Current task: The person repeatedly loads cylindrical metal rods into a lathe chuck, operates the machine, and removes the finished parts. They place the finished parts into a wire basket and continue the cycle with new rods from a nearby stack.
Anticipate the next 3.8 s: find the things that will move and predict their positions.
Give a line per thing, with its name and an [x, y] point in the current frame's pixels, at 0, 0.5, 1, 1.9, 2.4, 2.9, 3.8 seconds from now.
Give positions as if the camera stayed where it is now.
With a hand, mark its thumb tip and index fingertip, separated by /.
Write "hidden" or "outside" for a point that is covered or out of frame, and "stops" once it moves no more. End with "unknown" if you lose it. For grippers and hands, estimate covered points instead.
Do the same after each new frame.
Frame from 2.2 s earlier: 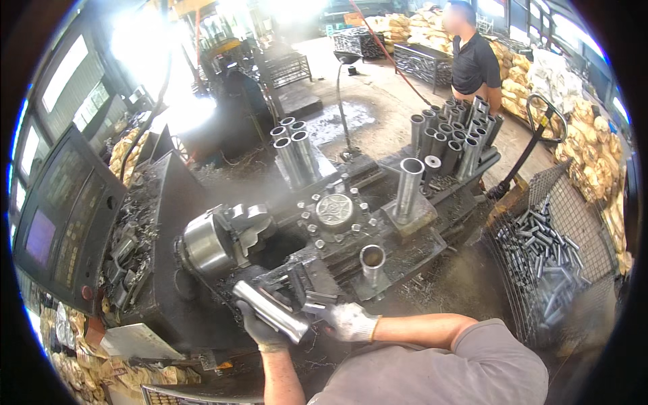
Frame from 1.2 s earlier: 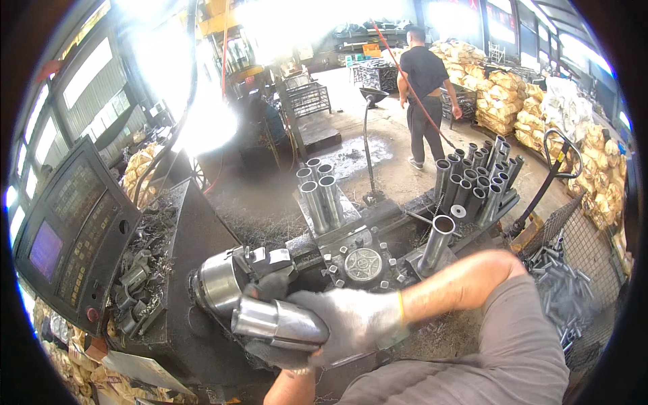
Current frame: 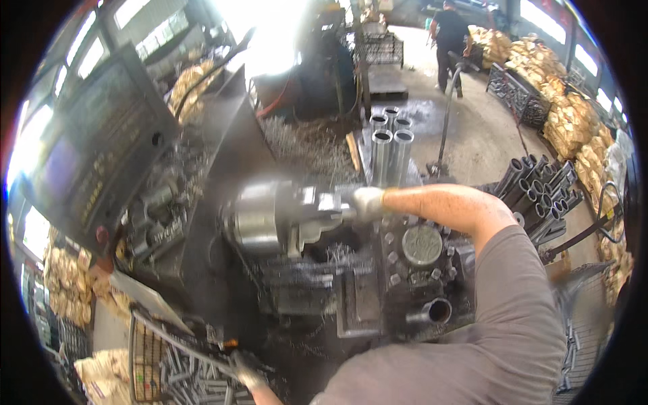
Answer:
left hand: [231, 350]/[237, 351] [218, 350]/[229, 355] [210, 339]/[198, 344] [191, 295]/[168, 278] [161, 283]/[160, 275] [207, 347]/[218, 351] [179, 321]/[161, 314]
right hand: [353, 222]/[345, 205] [352, 226]/[353, 212] [381, 191]/[382, 177] [467, 356]/[468, 360] [467, 331]/[472, 327] [415, 321]/[428, 300] [469, 338]/[467, 340]

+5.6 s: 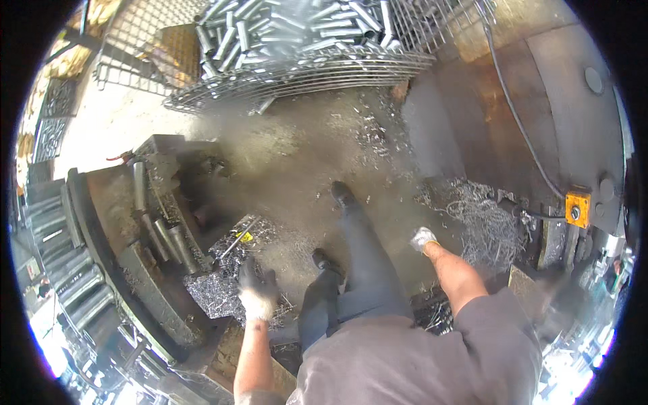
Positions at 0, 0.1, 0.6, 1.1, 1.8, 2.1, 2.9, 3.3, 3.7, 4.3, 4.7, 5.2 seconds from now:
shiny steel tube: [265, 105] [265, 105] [265, 105] [265, 135] [267, 206] [369, 246] [549, 327] [553, 346] stops
short split metal sleeve: hidden hidden hidden hidden hidden hidden hidden hidden hidden [595, 252] [595, 252] [599, 316]
left hand: [271, 274]/[254, 259] [242, 256]/[226, 245] [290, 258]/[289, 259] [315, 231]/[316, 233] [277, 210]/[284, 211] [358, 286]/[348, 254] [544, 156]/[527, 145] [540, 155]/[529, 160] [488, 206]/[485, 202] [601, 251]/[615, 248] [610, 253]/[623, 246] [606, 270]/[620, 257]
right hand: [411, 240]/[411, 238] [397, 224]/[397, 222] [291, 137]/[295, 137] [282, 110]/[287, 108] [295, 226]/[294, 222] [358, 278]/[364, 259] [547, 328]/[551, 327] [560, 351]/[564, 348] [578, 293]/[578, 287] [592, 272]/[592, 265] [583, 272]/[582, 266] [588, 323]/[591, 319]

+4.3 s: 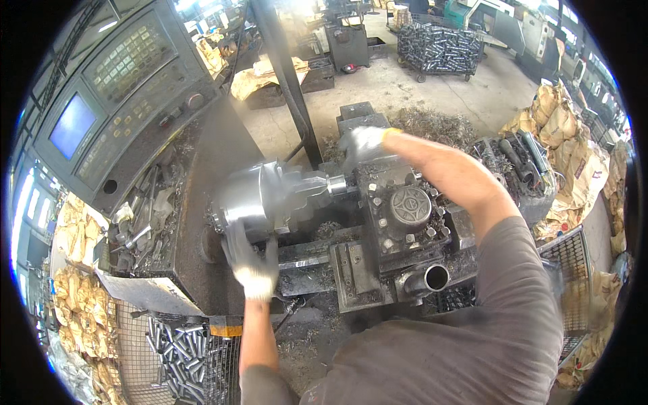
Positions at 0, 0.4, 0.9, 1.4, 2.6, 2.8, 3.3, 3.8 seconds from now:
shiny steel tube: [425, 280] [425, 280] [425, 280] [425, 280] [320, 316] [320, 292] [355, 165] [342, 183]
shiny steel tube: [335, 184] [335, 180] [356, 180] [364, 307] hidden hidden hidden hidden
short split metal sleeve: [317, 184] [317, 184] [377, 170] [362, 300] [365, 279] [332, 277] [346, 169] [331, 184]
left hand: [269, 242]/[249, 222] [276, 202]/[254, 176] [287, 216]/[262, 184] [355, 285]/[363, 284] [305, 287]/[319, 287] [291, 274]/[312, 265] [295, 294]/[298, 289] [221, 342]/[232, 340]
right hand: [354, 166]/[355, 155] [349, 199]/[351, 191] [394, 202]/[397, 176] [360, 322]/[369, 311] [365, 288]/[370, 273] [341, 292]/[349, 267] [383, 164]/[371, 149] [361, 199]/[359, 185]

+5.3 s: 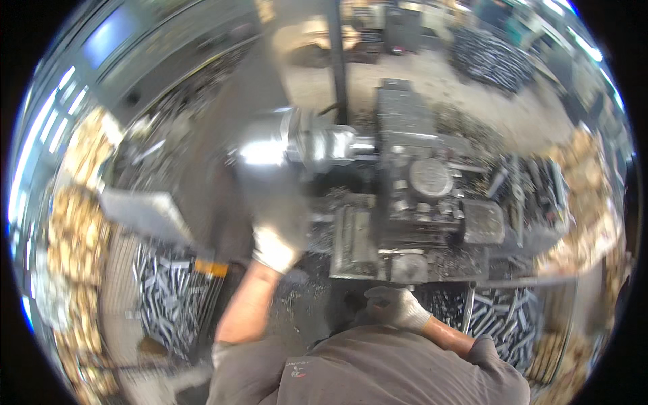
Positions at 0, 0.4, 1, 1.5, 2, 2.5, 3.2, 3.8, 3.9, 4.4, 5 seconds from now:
left hand: [302, 213]/[301, 211] outside outside outside outside unknown
right hand: [371, 309]/[370, 293] [305, 348]/[298, 338] outside outside unknown

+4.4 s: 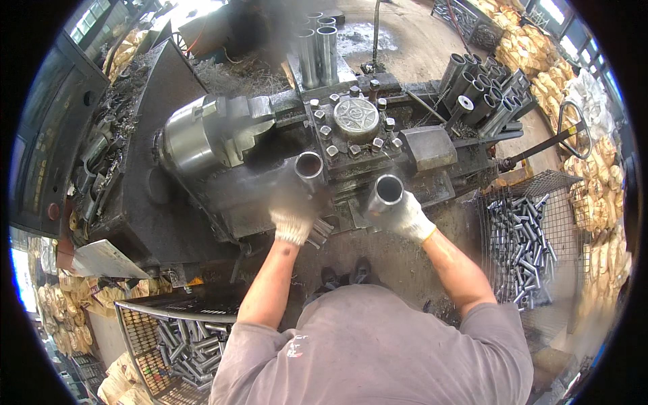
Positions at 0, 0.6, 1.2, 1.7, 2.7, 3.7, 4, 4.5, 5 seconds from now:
shiny steel tube: [383, 199] [382, 199] [382, 199] [382, 199] [382, 199] [382, 199] [382, 199] [377, 200] outside
shiny steel tube: [309, 177] [257, 236] [265, 117] [287, 116] [271, 113] [280, 104] [280, 104] [280, 104] hidden
short split metal sleeve: [318, 234] [299, 218] [236, 117] [269, 116] [262, 114] hidden hidden hidden hidden
left hand: [324, 193]/[294, 166] [222, 228]/[252, 209] [301, 179]/[293, 168] [243, 267]/[243, 265] [185, 299]/[198, 298] [76, 184]/[56, 176] [183, 238]/[171, 230] [327, 338]/[322, 337] outside/[361, 402]
right hand: [370, 218]/[377, 193] [300, 234]/[303, 218] [301, 149]/[280, 99] [305, 126]/[297, 113] [286, 123]/[279, 112] [441, 189]/[440, 175] [432, 217]/[431, 204] [370, 213]/[372, 201] outside/[323, 404]

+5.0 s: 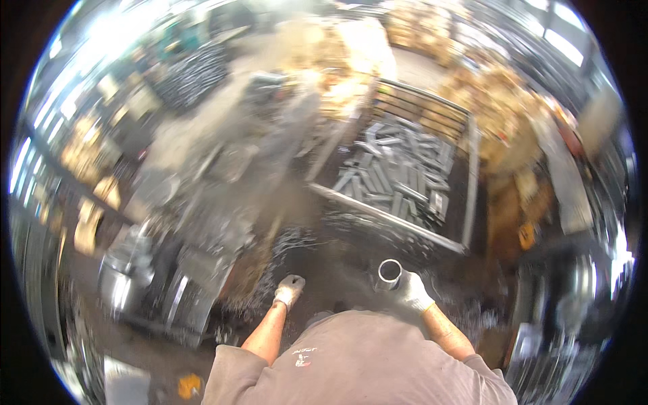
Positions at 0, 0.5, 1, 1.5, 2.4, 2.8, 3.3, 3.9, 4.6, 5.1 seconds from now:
shiny steel tube: [388, 275] [244, 230] [215, 218] [215, 218] [215, 218] [215, 218] [215, 218] [215, 218] [215, 218] [205, 313]
shiny steel tube: hidden [137, 225] [137, 225] [137, 225] [135, 225] [135, 226] [114, 163] [192, 276] hidden hidden
short split metal sleeve: hidden hidden hidden hidden [144, 242] [144, 242] [132, 165] [214, 281] [213, 296] [207, 265]
left hand: [303, 282]/[303, 283] [250, 386]/[257, 383] [216, 404]/outside [239, 328]/[241, 328] [107, 273]/[98, 269] [109, 268]/[102, 269] [114, 274]/[101, 268] [196, 275]/[203, 268] [189, 291]/[204, 277] [180, 306]/[195, 298]
right hand: [379, 290]/[386, 275] [249, 248]/[246, 233] [221, 195]/[213, 194] [165, 223]/[166, 225] [152, 226]/[150, 221] [163, 235]/[162, 228] [146, 174]/[144, 157] [225, 292]/[233, 286] [252, 206]/[252, 184] [222, 275]/[218, 264]

